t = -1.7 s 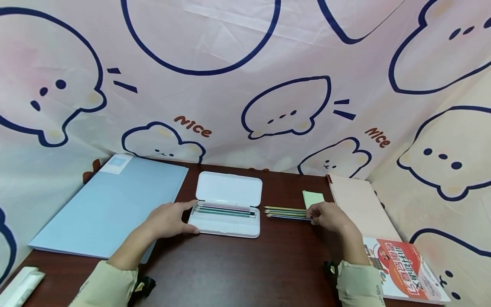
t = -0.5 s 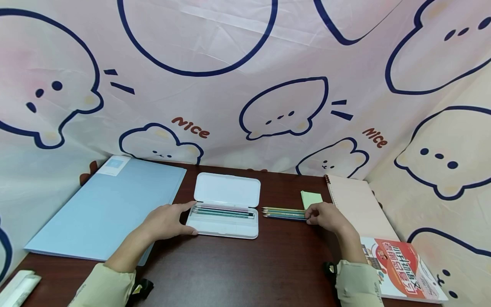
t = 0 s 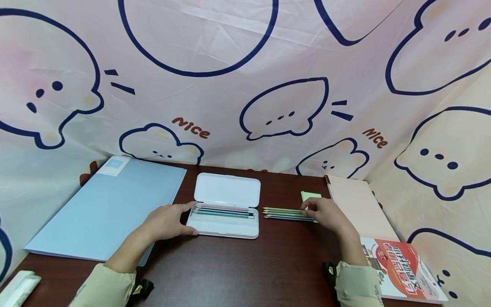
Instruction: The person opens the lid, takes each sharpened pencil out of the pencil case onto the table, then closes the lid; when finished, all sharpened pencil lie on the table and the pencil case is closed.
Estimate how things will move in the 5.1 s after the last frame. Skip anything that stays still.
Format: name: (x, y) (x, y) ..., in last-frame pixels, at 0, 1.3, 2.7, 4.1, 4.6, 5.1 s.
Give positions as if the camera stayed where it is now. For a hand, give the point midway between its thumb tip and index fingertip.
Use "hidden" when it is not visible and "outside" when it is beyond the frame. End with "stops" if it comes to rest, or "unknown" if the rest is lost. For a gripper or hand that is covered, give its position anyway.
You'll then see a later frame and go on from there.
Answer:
teal pencil: (222, 214) (221, 214) (226, 217) (290, 218) stops
right hand: (298, 211) (239, 216) (247, 215) (306, 217) (306, 220) (304, 224)

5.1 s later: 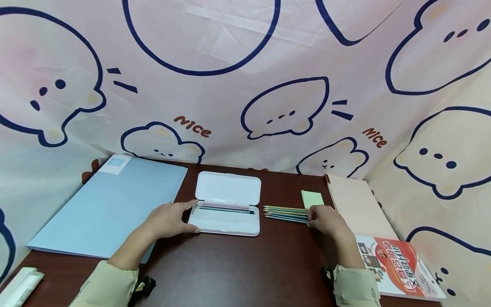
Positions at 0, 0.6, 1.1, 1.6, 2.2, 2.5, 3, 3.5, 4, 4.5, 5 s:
dark teal pencil: (227, 209) (227, 209) (227, 209) (226, 213) (225, 219) (225, 216) (241, 202) (283, 206) (292, 216) stops
right hand: (304, 222) (290, 211) (250, 207) (238, 216) (238, 221) (238, 221) (253, 209) (291, 211) (304, 217) stops

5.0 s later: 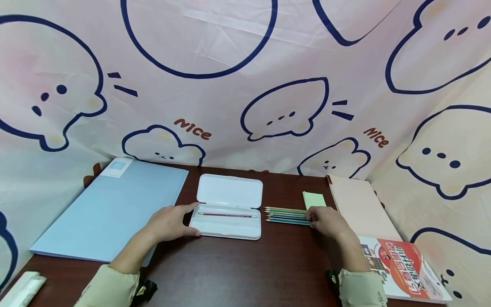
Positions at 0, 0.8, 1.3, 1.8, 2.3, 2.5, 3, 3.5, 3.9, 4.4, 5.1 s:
pink pencil: (228, 215) (228, 215) (228, 215) (228, 215) (226, 220) (226, 220) (230, 213) (242, 205) (260, 203) (285, 207) (292, 222)
right hand: (305, 223) (279, 209) (254, 207) (239, 217) (240, 223) (239, 223) (241, 218) (256, 212) (273, 209) (295, 211) (305, 222)

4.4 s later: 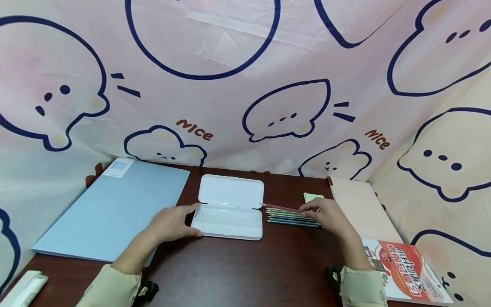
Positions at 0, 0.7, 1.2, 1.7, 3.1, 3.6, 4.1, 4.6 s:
pink pencil: (286, 208) (293, 223) (293, 225) (293, 225) (293, 225) hidden hidden hidden
right hand: (296, 212) (306, 223) (305, 226) (304, 224) (257, 191) (249, 210) (243, 216) (244, 218)

